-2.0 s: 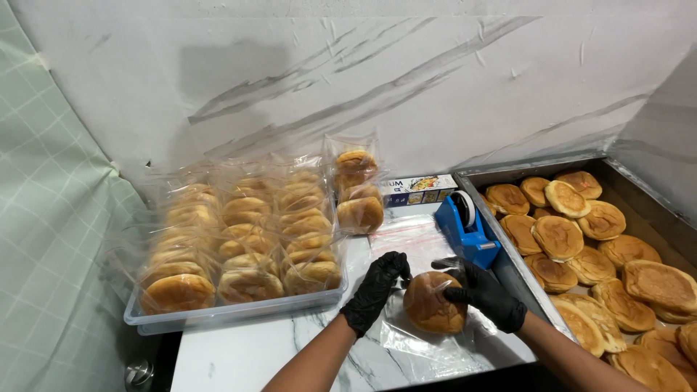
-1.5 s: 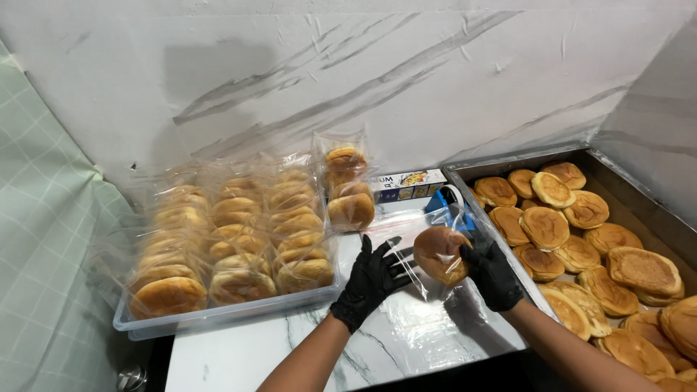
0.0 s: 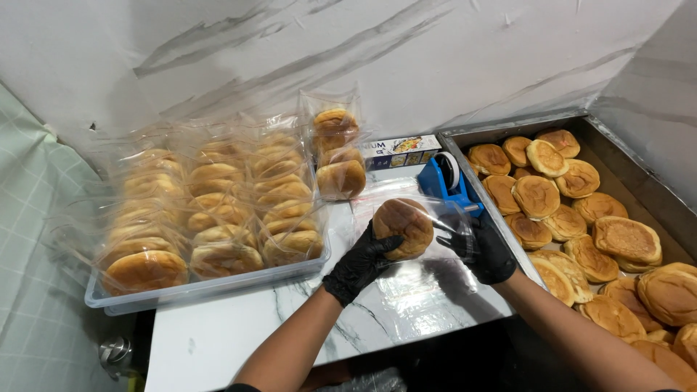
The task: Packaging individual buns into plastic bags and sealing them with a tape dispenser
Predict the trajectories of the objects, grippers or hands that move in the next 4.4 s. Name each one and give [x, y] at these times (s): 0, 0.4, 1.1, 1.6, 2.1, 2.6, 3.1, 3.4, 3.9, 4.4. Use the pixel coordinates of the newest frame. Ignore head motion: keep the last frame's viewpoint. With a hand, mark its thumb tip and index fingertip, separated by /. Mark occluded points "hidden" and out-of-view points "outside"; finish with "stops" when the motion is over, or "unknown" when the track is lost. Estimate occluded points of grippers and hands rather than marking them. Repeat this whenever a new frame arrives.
dark golden bun in clear bag: [402, 229] [413, 238] [416, 228] [399, 221] [391, 216] [387, 213] [404, 222] [426, 232] [424, 236] [419, 251]
left hand: [405, 232]/[399, 210] [414, 245]/[433, 225] [408, 233]/[408, 214] [396, 223]/[394, 212] [384, 214]/[385, 206] [380, 211]/[381, 199] [392, 225]/[395, 208] [399, 233]/[400, 211] [394, 225]/[396, 209] [398, 227]/[402, 218]
right hand: [456, 227]/[446, 213] [436, 240]/[430, 233] [430, 224]/[442, 245] [423, 228]/[425, 222] [450, 237]/[447, 223] [447, 226]/[443, 214] [440, 221]/[444, 221] [462, 210]/[463, 214] [464, 214]/[461, 215] [444, 215]/[439, 215]

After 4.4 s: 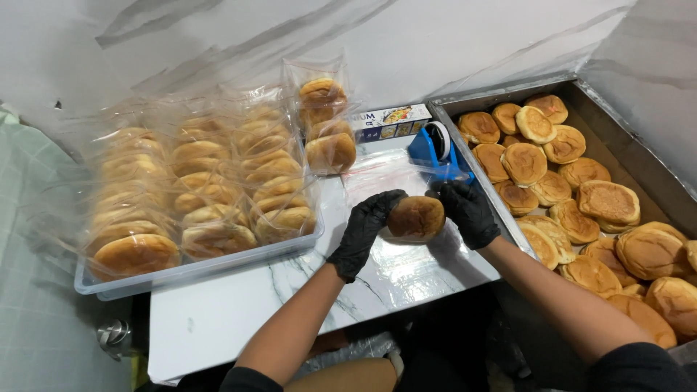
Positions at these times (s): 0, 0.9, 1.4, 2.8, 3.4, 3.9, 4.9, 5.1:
dark golden bun in clear bag: [414, 218] [446, 157] [397, 96] [369, 95] stops
clear plastic bag: hidden hidden hidden [396, 225] [407, 202] [396, 216] [396, 224] [397, 224]
left hand: [392, 195]/[397, 186] [369, 193]/[357, 175] [374, 196]/[362, 175] [390, 216]/[377, 191] [383, 198]/[380, 171] [365, 189]/[366, 179] [387, 203]/[380, 204] [391, 204]/[380, 199]
right hand: [439, 181]/[433, 181] [478, 112]/[477, 111] [423, 59]/[420, 60] [412, 207]/[407, 188] [416, 192]/[444, 155] [420, 201]/[420, 173] [422, 187]/[420, 186] [420, 188]/[420, 188]

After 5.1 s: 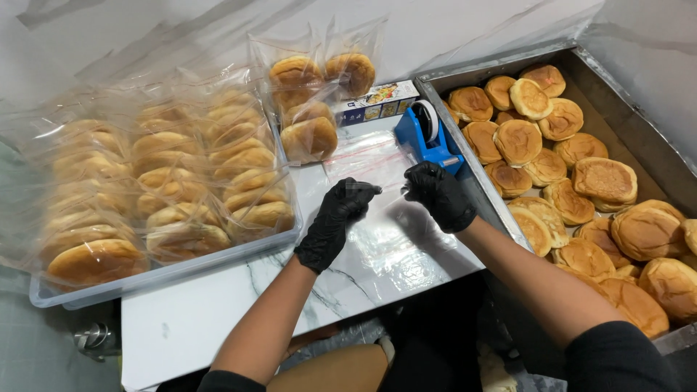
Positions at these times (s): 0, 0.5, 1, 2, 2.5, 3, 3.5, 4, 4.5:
clear plastic bag: [383, 212] [375, 200] [385, 192] [385, 201] [389, 205] [385, 204] [385, 217] [379, 214] [380, 214]
left hand: [375, 193]/[364, 187] [360, 182]/[352, 185] [355, 176]/[373, 165] [352, 173]/[354, 181] [369, 186]/[362, 195] [370, 186]/[370, 182] [365, 189]/[368, 189] [352, 186]/[354, 192] [341, 183]/[351, 184]
right hand: [406, 173]/[406, 173] [412, 172]/[420, 159] [396, 196]/[404, 150] [415, 167]/[417, 165] [414, 169]/[416, 170] [412, 170]/[408, 169] [413, 170]/[415, 179] [407, 182]/[406, 187] [414, 178]/[403, 179]

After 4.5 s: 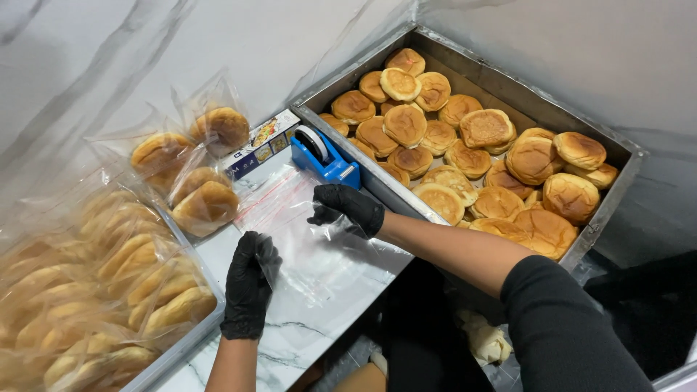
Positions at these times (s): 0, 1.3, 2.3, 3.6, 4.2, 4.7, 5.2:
clear plastic bag: [302, 248] [320, 260] [310, 259] stops
round golden bun: [451, 184] [451, 184] [452, 188] [438, 159] [426, 125] [283, 173] [286, 201]
left hand: [252, 236]/[262, 233] [303, 252]/[303, 247] [279, 236]/[284, 233] [282, 236]/[286, 232] [279, 234]/[281, 230] [279, 232]/[281, 230] [287, 238]/[288, 236]
right hand: [314, 203]/[307, 207] [320, 216]/[310, 205] [436, 172]/[442, 169] [435, 167]/[455, 135] [419, 132]/[441, 102] [285, 172]/[291, 158] [292, 191]/[280, 163]

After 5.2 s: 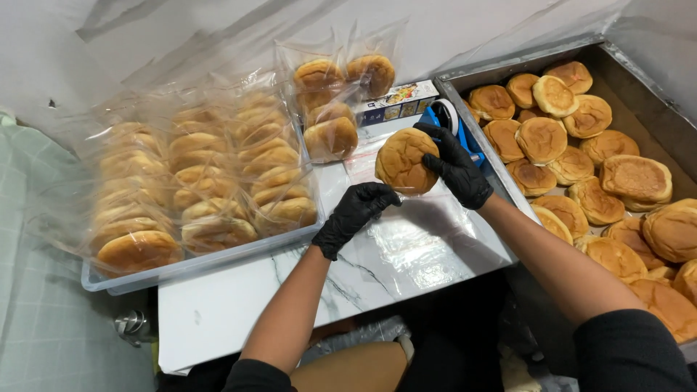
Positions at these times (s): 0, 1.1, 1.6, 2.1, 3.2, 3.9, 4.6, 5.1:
clear plastic bag: [408, 218] [400, 209] [398, 202] [394, 215] [397, 209] [399, 176] [401, 187] [401, 165]
round golden bun: [407, 161] [398, 185] [397, 183] [393, 210] [397, 203] [391, 182] [389, 190] [394, 164]
left hand: [396, 194]/[397, 192] [379, 178]/[371, 181] [373, 173]/[365, 179] [369, 173]/[362, 176] [356, 167]/[355, 158] [388, 179]/[379, 156] [386, 178]/[379, 157] [399, 192]/[386, 166]
right hand: [421, 153]/[420, 124] [412, 183]/[392, 150] [404, 182]/[404, 175] [394, 186]/[386, 174] [395, 193]/[395, 168] [443, 127]/[428, 130] [412, 160]/[411, 166] [399, 156]/[400, 160]

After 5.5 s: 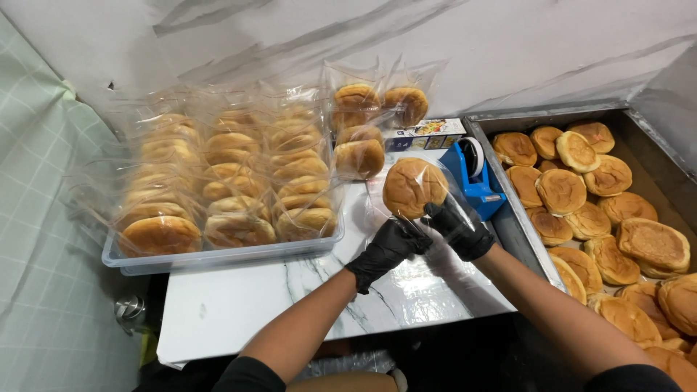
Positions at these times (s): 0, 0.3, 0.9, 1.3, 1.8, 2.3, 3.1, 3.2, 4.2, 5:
clear plastic bag: [420, 191] [429, 184] [427, 192] [424, 193] [416, 187] [413, 185] [416, 178] [417, 181] [436, 196] [431, 206]
round golden bun: [415, 187] [424, 180] [414, 192] [411, 194] [400, 191] [397, 190] [402, 190] [406, 192] [432, 209] [431, 217]
left hand: [431, 249]/[425, 239] [427, 206]/[414, 186] [405, 197]/[406, 190] [408, 200]/[408, 187] [399, 192]/[400, 182] [389, 185]/[397, 180] [401, 195]/[402, 177] [404, 199]/[404, 181] [406, 208]/[405, 184] [413, 198]/[416, 188]
right hand: [427, 198]/[429, 189] [432, 199]/[437, 191] [431, 200]/[436, 195] [440, 193]/[443, 189] [529, 174]/[464, 173] [464, 182]/[464, 182] [414, 214]/[419, 199] [421, 202]/[425, 194] [466, 174]/[451, 174] [459, 176]/[444, 175]

